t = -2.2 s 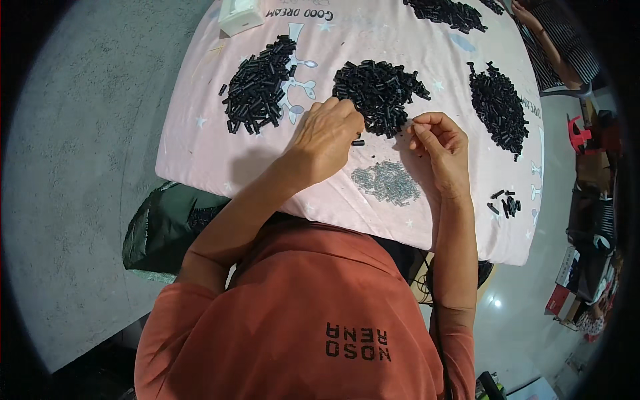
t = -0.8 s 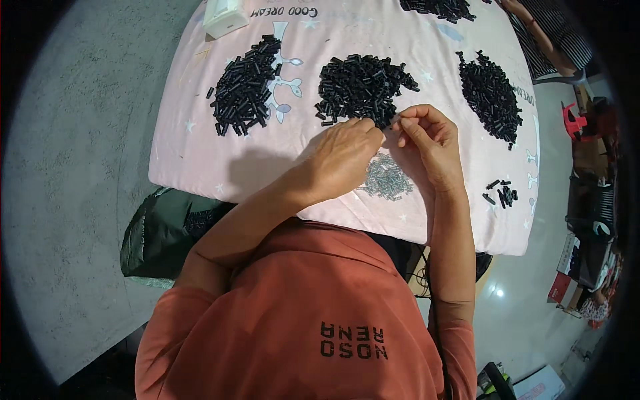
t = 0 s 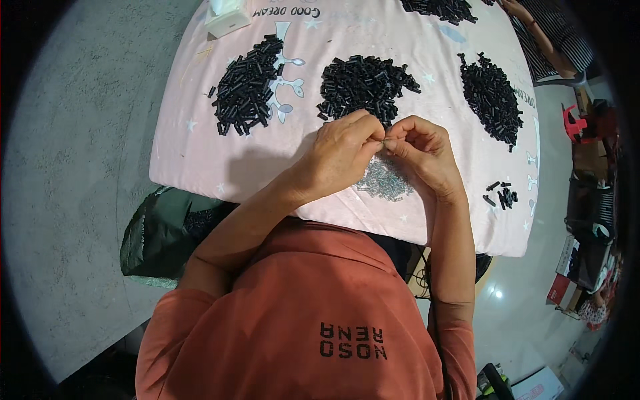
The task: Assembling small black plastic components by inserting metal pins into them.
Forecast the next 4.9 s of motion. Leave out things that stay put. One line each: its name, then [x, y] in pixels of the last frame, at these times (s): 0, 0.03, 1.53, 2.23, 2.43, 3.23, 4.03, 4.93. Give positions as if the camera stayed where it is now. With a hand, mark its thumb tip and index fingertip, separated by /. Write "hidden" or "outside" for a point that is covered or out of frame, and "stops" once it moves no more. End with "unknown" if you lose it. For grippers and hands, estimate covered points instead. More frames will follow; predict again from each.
small black plastic piece: [357, 140] [357, 140] [357, 140] [357, 140] [357, 140] [357, 140] [366, 141] [378, 138]
tiny metal spring pin: [384, 141] [384, 141] [385, 141] hidden hidden hidden [357, 134] [372, 135]
left hand: [375, 141]/[376, 138] [374, 140]/[376, 137] [374, 142]/[376, 135] [370, 138]/[371, 133] [364, 135]/[365, 131] [350, 131]/[352, 130] [350, 132]/[349, 131] [363, 134]/[364, 128]
right hand: [388, 143]/[388, 139] [387, 143]/[388, 139] [389, 137]/[386, 135] [389, 146]/[382, 125] [389, 145]/[381, 123] [390, 132]/[387, 126] [372, 146]/[372, 136] [382, 141]/[381, 136]

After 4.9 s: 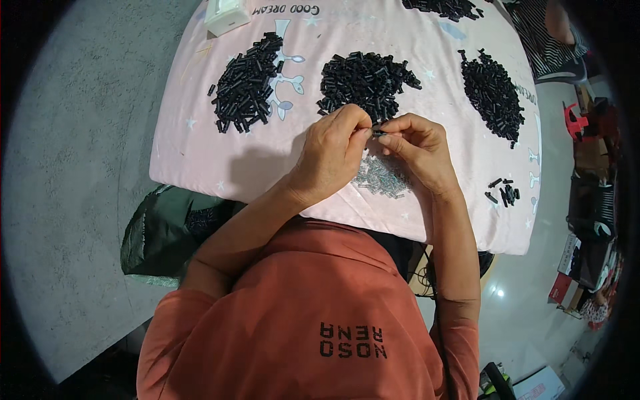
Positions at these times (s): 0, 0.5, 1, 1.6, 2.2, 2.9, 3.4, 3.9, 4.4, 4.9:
small black plastic piece: [378, 133] [389, 129] [394, 121] [388, 127] [391, 125] [385, 130] [382, 134] [382, 138] stops
small black plastic piece: hidden hidden [341, 142] [344, 145] [356, 137] [365, 134] [372, 141] [376, 144] stops
left hand: [363, 130]/[364, 125] [356, 129]/[359, 125] [342, 146]/[342, 137] [337, 144]/[339, 138] [351, 141]/[351, 136] [360, 139]/[363, 129] [366, 146]/[366, 138] [364, 147]/[364, 145] [364, 148]/[365, 149] [370, 147]/[368, 146]
right hand: [382, 138]/[382, 132] [390, 133]/[391, 127] [397, 123]/[396, 117] [392, 129]/[389, 123] [395, 126]/[393, 120] [390, 129]/[385, 127] [389, 132]/[383, 129] [389, 137]/[384, 133] [388, 140]/[387, 137] [389, 141]/[387, 139]

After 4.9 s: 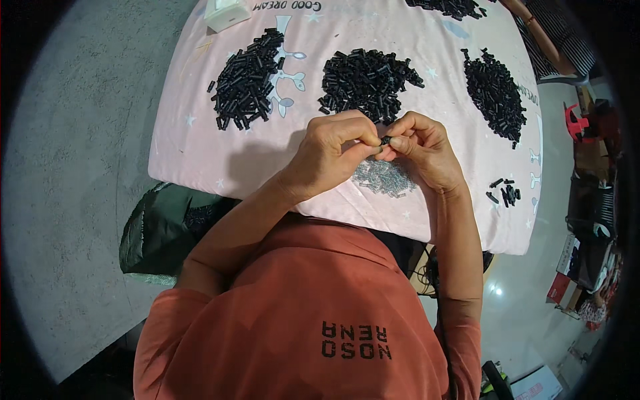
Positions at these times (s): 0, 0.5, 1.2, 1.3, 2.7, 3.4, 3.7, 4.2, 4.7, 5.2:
left hand: [372, 146]/[371, 145] [377, 154]/[372, 143] [379, 156]/[399, 136] [380, 158]/[400, 135] [323, 110]/[322, 91] [364, 123]/[367, 116] [361, 122]/[365, 120] [373, 122]/[381, 116] [375, 125]/[382, 120] [362, 118]/[367, 116]
right hand: [391, 140]/[390, 138] [392, 139]/[390, 137] [392, 141]/[385, 117] [392, 141]/[385, 117] [406, 121]/[399, 112] [425, 106]/[414, 100] [417, 110]/[405, 102] [432, 106]/[423, 99] [418, 110]/[417, 104] [418, 109]/[416, 106]

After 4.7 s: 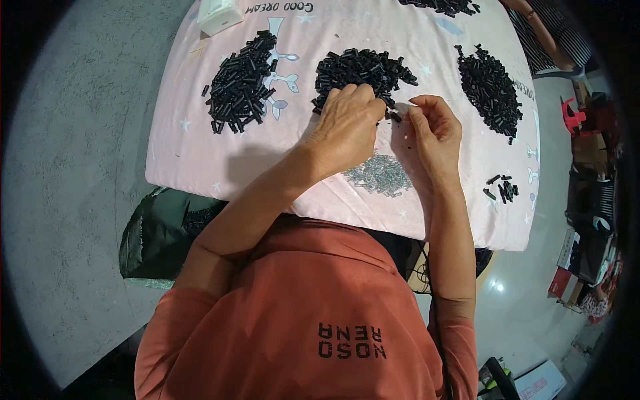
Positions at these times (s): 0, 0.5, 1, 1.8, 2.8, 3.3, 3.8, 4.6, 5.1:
small black plastic piece: [395, 117] [395, 117] [393, 115] [394, 118] [391, 120] [385, 127] [382, 137] stops
left hand: [369, 124]/[376, 119] [356, 118]/[361, 116] [356, 129]/[357, 127] [368, 150]/[373, 149] [367, 143]/[371, 142] [367, 127]/[375, 122] [371, 126]/[378, 123] [372, 127]/[376, 122] [375, 137]/[376, 130]
right hand: [412, 108]/[411, 102] [412, 107]/[410, 104] [399, 120]/[401, 113] [399, 117]/[394, 113] [394, 123]/[386, 115] [390, 128]/[383, 121] [387, 134]/[383, 108] [387, 132]/[382, 126] [390, 128]/[386, 127]

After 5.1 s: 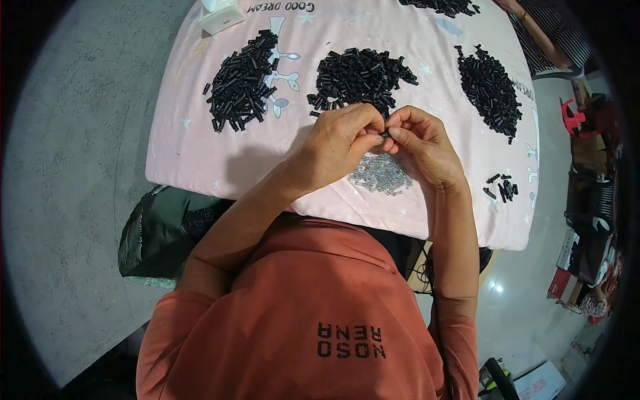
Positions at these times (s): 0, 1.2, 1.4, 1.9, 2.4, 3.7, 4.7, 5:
small black plastic piece: hidden [361, 132] [364, 132] [373, 133] [377, 138] [377, 141] [380, 149] [382, 149]
left hand: [375, 136]/[377, 128] [350, 132]/[355, 126] [359, 126]/[360, 119] [372, 139]/[370, 126] [369, 141]/[366, 136] [374, 147]/[382, 128] [375, 160]/[394, 141] [381, 161]/[395, 140]
right hand: [391, 127]/[386, 126] [389, 128]/[385, 124] [389, 128]/[386, 123] [389, 129]/[386, 124] [387, 132]/[385, 128] [388, 136]/[388, 119] [389, 142]/[384, 112] [393, 140]/[393, 126]

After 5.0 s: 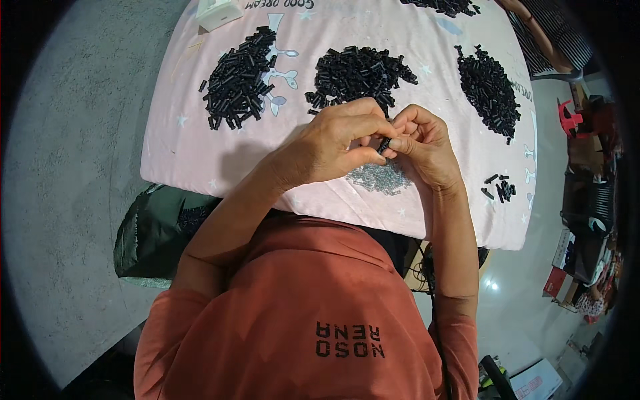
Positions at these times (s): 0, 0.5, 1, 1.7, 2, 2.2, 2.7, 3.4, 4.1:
small black plastic piece: [385, 145] [385, 147] [381, 144] [281, 101] [287, 103] stops
small black plastic piece: [381, 149] [382, 151] [379, 146] [280, 102] [287, 104] stops
left hand: [380, 161]/[394, 139] [382, 161]/[390, 142] [381, 152]/[382, 136] [283, 106]/[283, 96] [343, 114]/[344, 111] [359, 109]/[363, 103] [374, 114]/[378, 109] [366, 124]/[371, 117] [375, 122]/[380, 109]
right hand: [392, 140]/[392, 125] [391, 142]/[395, 135] [389, 140]/[385, 130] [407, 106]/[400, 98] [414, 104]/[407, 96] [421, 102]/[412, 93] [409, 107]/[401, 96] [402, 109]/[394, 101] [389, 127]/[385, 117]

